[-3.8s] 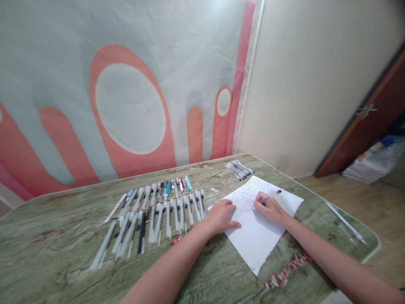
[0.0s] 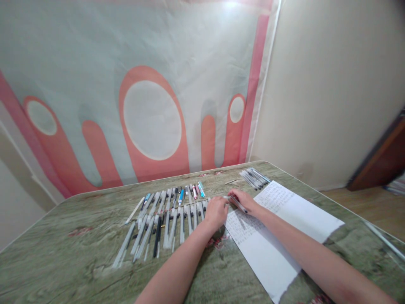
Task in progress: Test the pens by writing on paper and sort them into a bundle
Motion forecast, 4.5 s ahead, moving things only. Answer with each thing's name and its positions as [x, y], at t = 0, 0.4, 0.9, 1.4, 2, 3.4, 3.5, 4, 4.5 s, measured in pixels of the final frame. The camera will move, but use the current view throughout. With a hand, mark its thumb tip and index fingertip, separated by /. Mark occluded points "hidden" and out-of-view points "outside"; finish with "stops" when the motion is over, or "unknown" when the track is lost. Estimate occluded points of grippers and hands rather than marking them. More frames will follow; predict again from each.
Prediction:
clear pen with black end: [239, 203] [241, 205] [240, 207] [244, 207] [248, 200] [246, 193] [247, 193] [237, 203] [238, 208]
left hand: [229, 207]/[231, 205] [228, 196]/[230, 198] [229, 196]/[230, 198] [229, 196]/[230, 199] [227, 196]/[229, 198] [227, 195]/[227, 198] [227, 195]/[228, 199] [216, 190]/[217, 192] [222, 193]/[221, 192]

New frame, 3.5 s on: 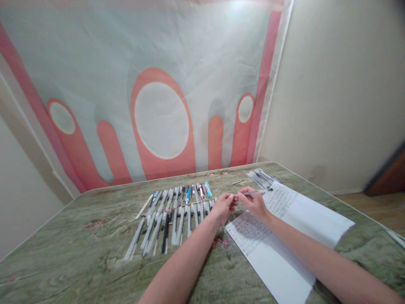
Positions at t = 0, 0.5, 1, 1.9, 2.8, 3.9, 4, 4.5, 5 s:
sheet of paper with handwriting: [287, 236] [287, 236] [287, 236] [287, 236] [287, 236] [287, 236] [287, 236] [280, 245] [288, 244]
clear pen with black end: [255, 193] [244, 203] [246, 209] [250, 206] [249, 208] [224, 190] [239, 184] [255, 180] [253, 182]
translucent pen cap: hidden [230, 199] [230, 195] [232, 193] [233, 192] [212, 182] [231, 175] [247, 176] hidden
left hand: [235, 195]/[235, 198] [223, 190]/[224, 192] [229, 193]/[228, 191] [232, 191]/[232, 193] [242, 198]/[234, 190] [220, 187]/[209, 180] [234, 198]/[228, 189] [271, 255]/[258, 228] [263, 246]/[257, 230]
right hand: [240, 195]/[240, 196] [237, 198]/[235, 193] [238, 197]/[234, 192] [242, 199]/[238, 194] [241, 202]/[236, 188] [238, 197]/[236, 197] [246, 191]/[246, 193] [260, 188]/[262, 187] [223, 199]/[221, 197]

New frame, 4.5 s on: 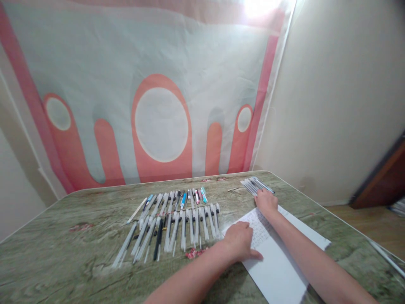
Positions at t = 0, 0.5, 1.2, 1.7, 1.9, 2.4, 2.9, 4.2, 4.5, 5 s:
clear pen with black end: [215, 220] [215, 220] [219, 224] [218, 218] [219, 218] [215, 191] hidden [204, 191] stops
left hand: [266, 264]/[254, 236] [259, 255]/[252, 238] [220, 218]/[216, 213] [222, 222]/[218, 216] [222, 222]/[219, 217] [218, 199]/[218, 203] unknown
right hand: [256, 196]/[257, 195] [219, 205]/[218, 204] [222, 209]/[219, 208] [224, 202]/[222, 201] [225, 202]/[222, 201] [224, 198]/[223, 201] [223, 200]/[219, 200] [224, 195]/[221, 190] [223, 207]/[229, 207] [225, 202]/[227, 203]

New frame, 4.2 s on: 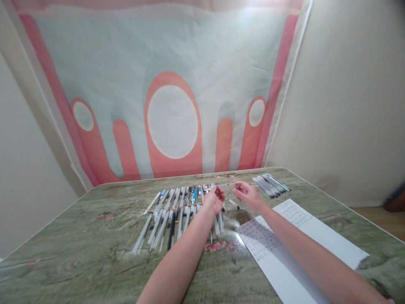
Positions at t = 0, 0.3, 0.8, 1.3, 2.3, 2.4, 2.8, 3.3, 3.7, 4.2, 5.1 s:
clear pen with black end: [214, 187] [214, 187] [216, 187] [223, 189] [221, 187] [221, 187] [221, 187] [222, 188] [222, 188] [223, 189] [226, 189]
right hand: [235, 191]/[232, 186] [234, 203]/[239, 203] [235, 198]/[237, 199] [234, 192]/[235, 190] [236, 191]/[233, 191] [236, 190]/[235, 195] [236, 190]/[235, 192] [237, 188]/[237, 197] [237, 188]/[237, 197] [236, 190]/[237, 196] [234, 193]/[233, 190]

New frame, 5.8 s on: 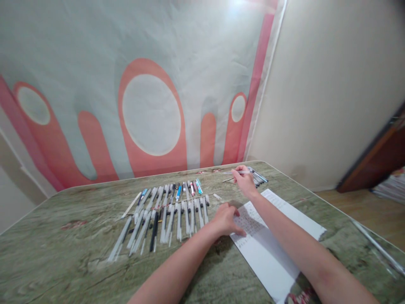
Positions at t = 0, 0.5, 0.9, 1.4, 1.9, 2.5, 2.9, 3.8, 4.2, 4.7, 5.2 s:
sheet of paper with handwriting: [275, 238] [272, 234] [270, 232] [270, 232] [270, 232] [270, 232] [270, 232] [279, 226] [276, 228] stops
clear pen with black end: [242, 171] [273, 196] [286, 207] [285, 208] [284, 207] [285, 208] [285, 208] [228, 192] [230, 192] [230, 193] [237, 186]
left hand: [247, 236]/[241, 217] [242, 231]/[238, 213] [242, 228]/[238, 212] [242, 229]/[237, 212] [242, 230]/[238, 212] [242, 230]/[237, 212] [242, 229]/[237, 212] [239, 227]/[238, 217] [216, 202]/[218, 200] [219, 199]/[219, 200] [215, 193]/[214, 193]
right hand: [234, 170]/[235, 170] [259, 200]/[261, 203] [274, 210]/[277, 213] [274, 211]/[277, 214] [274, 211]/[276, 214] [274, 210]/[277, 213] [274, 210]/[277, 213] [221, 192]/[219, 190] [224, 193]/[221, 192] [224, 192]/[221, 191] [229, 183]/[222, 185]

